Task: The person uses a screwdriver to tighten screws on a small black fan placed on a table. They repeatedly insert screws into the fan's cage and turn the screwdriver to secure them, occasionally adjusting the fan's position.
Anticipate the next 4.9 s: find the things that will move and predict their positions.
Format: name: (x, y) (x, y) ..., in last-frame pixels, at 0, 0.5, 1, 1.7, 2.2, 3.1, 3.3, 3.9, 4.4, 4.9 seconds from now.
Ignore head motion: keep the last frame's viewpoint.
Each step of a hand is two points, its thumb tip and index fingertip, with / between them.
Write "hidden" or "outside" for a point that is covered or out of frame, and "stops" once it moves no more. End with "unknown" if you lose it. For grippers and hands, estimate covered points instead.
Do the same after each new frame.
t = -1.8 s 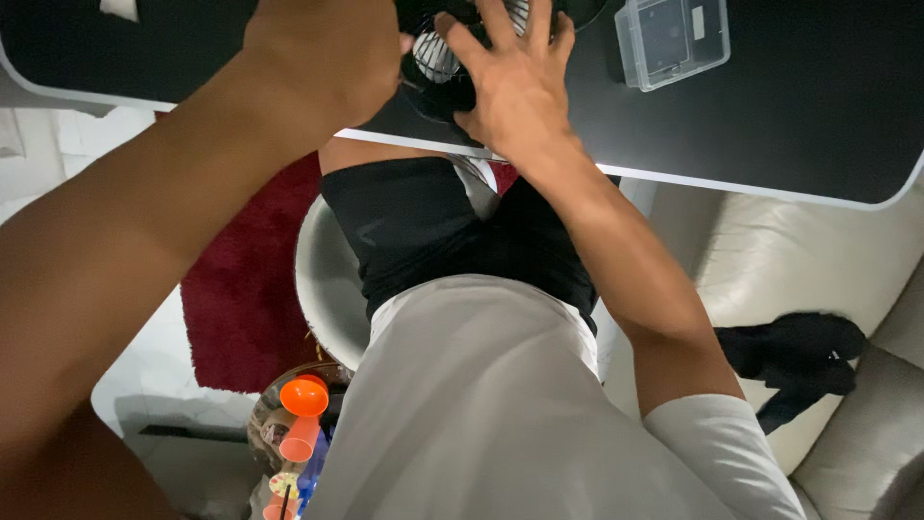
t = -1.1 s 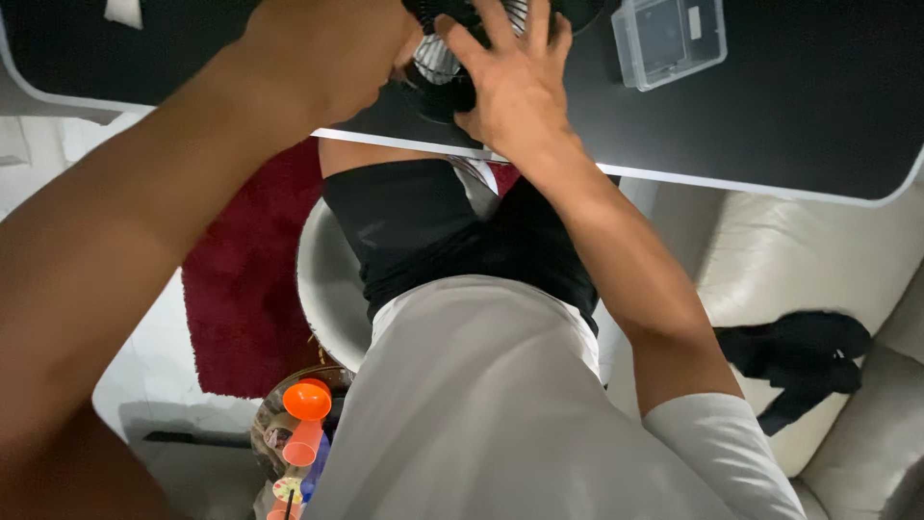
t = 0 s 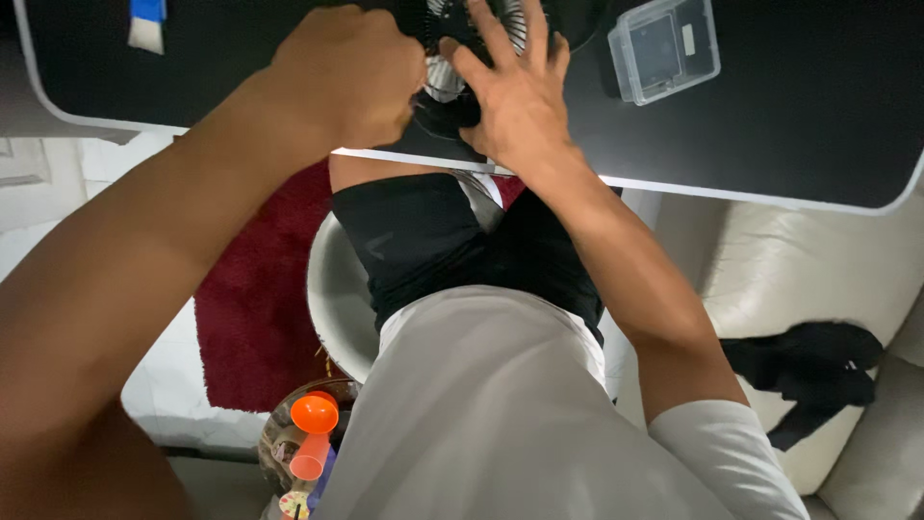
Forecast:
small black fan: (476, 49) (477, 48) (475, 47) (475, 47) (459, 45) (433, 43) (433, 45) (432, 45) (441, 58) (438, 49)
left hand: (392, 97)/(383, 93) (388, 94)/(379, 94) (386, 84)/(378, 87) (375, 77)/(355, 77) (384, 99)/(364, 92) (357, 101)/(343, 109) (357, 96)/(349, 106) (364, 99)/(350, 109) (370, 123)/(361, 114) (422, 168)/(383, 133)
right hand: (470, 130)/(444, 49) (473, 129)/(443, 52) (469, 133)/(442, 50) (526, 116)/(483, 59) (498, 133)/(469, 63) (441, 130)/(413, 52) (444, 134)/(413, 56) (446, 138)/(413, 59) (453, 153)/(421, 80) (456, 153)/(424, 82)

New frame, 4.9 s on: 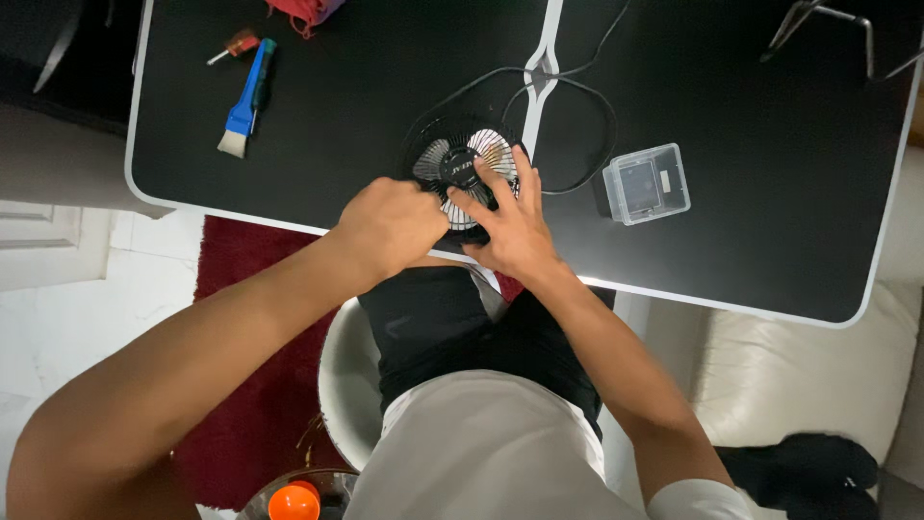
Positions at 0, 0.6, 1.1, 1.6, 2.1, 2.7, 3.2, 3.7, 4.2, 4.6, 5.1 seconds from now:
small black fan: (462, 173) (466, 178) (469, 174) (471, 175) (467, 169) (466, 163) (464, 159) stops
left hand: (445, 263)/(415, 234) (460, 274)/(413, 214) (447, 220)/(427, 203) (404, 219)/(418, 204) (424, 205)/(428, 203) (406, 200)/(405, 193) (400, 204)/(399, 196) (435, 210)/(430, 209) (415, 204)/(411, 203) (435, 218)/(427, 215) (387, 190)/(385, 192)
right hand: (471, 251)/(449, 197) (467, 251)/(453, 193) (469, 247)/(458, 187) (469, 241)/(459, 181) (469, 241)/(451, 185) (463, 232)/(457, 170) (460, 232)/(452, 168) (462, 232)/(446, 165) (465, 230)/(452, 169) (461, 222)/(451, 170) (510, 217)/(485, 168)

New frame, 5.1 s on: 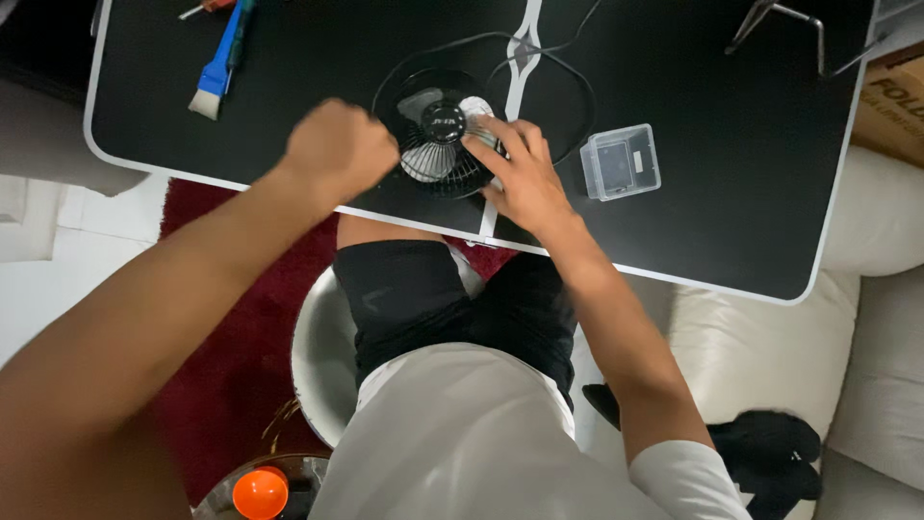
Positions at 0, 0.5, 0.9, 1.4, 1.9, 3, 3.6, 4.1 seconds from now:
small black fan: (440, 133) (421, 131) (421, 119) (419, 121) (419, 124) (414, 115) (431, 113) (408, 127)
dark-handled screwdriver: hidden (358, 180) (366, 176) (373, 177) (374, 177) hidden (350, 135) (297, 181)
left hand: (367, 159)/(365, 162) (342, 190)/(348, 180) (351, 178)/(341, 177) (360, 180)/(345, 182) (350, 181)/(346, 180) (373, 188)/(367, 190) (342, 144)/(337, 139) (333, 183)/(324, 190)
right hand: (487, 195)/(464, 142) (445, 206)/(426, 157) (429, 198)/(416, 136) (428, 199)/(413, 138) (431, 201)/(414, 142) (428, 167)/(425, 139) (454, 173)/(458, 144) (638, 203)/(660, 191)

